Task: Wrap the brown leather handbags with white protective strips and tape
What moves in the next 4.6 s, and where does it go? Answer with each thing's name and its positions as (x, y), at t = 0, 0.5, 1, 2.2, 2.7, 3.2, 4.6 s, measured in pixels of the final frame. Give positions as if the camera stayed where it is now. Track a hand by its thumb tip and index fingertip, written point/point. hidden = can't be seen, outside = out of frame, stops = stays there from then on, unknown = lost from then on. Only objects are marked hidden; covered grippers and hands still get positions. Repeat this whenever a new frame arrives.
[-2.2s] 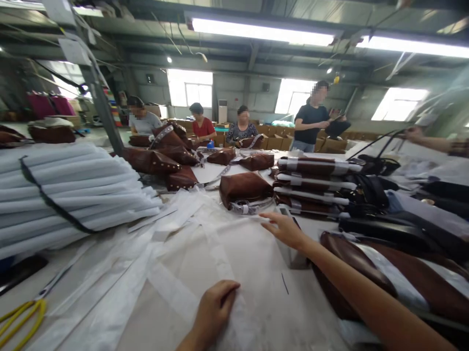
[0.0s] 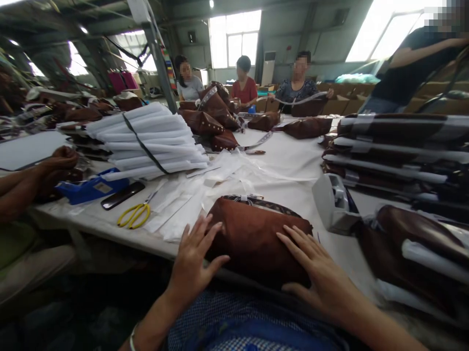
brown leather handbag: (258, 239) (257, 227) (261, 225) (259, 226) (256, 227) (251, 225) (257, 226)
left hand: (223, 253)/(218, 225) (255, 258)/(263, 217) (245, 242)/(262, 228) (232, 242)/(248, 235) (226, 242)/(238, 232) (226, 242)/(238, 235) (266, 224)/(265, 205)
right hand: (290, 269)/(285, 230) (280, 249)/(269, 211) (285, 240)/(270, 223) (294, 242)/(279, 231) (297, 242)/(284, 228) (267, 225)/(259, 203) (271, 223)/(267, 203)

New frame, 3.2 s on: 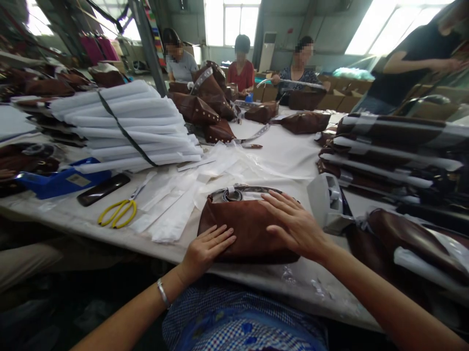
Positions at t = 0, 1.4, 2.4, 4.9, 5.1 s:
brown leather handbag: (249, 229) (255, 227) (255, 225) (249, 219) (262, 230)
white foam roll: hidden hidden hidden (231, 156) (259, 189)
left hand: (222, 246)/(235, 239) (264, 228)/(264, 208) (264, 231)/(271, 214) (250, 262)/(260, 248) (261, 250)/(276, 233)
right hand: (268, 232)/(260, 207) (270, 226)/(266, 205) (272, 224)/(266, 208) (268, 176)/(263, 180) (303, 207)/(294, 200)

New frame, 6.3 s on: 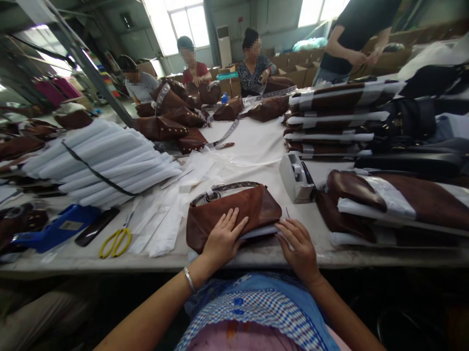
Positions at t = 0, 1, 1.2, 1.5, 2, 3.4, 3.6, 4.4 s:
brown leather handbag: (233, 218) (226, 215) (225, 216) (223, 208) (168, 177) (225, 215) stops
white foam roll: (249, 234) (244, 231) (243, 231) (234, 221) (137, 164) (238, 234) (240, 238) (194, 254)
white protective strip: hidden hidden hidden hidden (239, 216) (264, 257) stops
left hand: (241, 238)/(247, 218) (231, 235)/(241, 220) (236, 242)/(242, 223) (222, 231)/(226, 213) (168, 193)/(145, 178) (232, 236)/(243, 223) (235, 236)/(246, 223) (243, 234)/(250, 222)
right hand: (281, 236)/(277, 226) (261, 232)/(261, 224) (259, 233)/(259, 226) (252, 228)/(247, 214) (244, 224)/(240, 210) (267, 233)/(252, 222) (268, 234)/(253, 224) (263, 226)/(258, 217)

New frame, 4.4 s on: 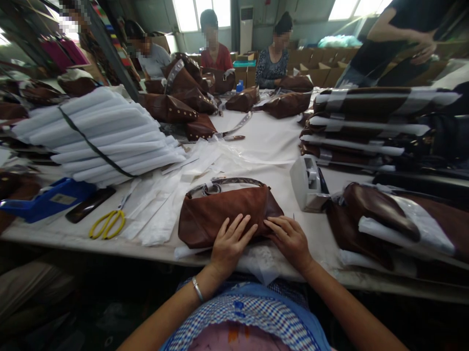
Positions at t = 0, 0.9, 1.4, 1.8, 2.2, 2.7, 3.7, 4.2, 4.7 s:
white protective strip: (264, 265) (264, 265) (264, 265) (264, 265) (233, 183) (237, 179) (255, 205) stops
right hand: (269, 231)/(265, 221) (267, 228)/(255, 216) (252, 191)/(247, 189) unknown

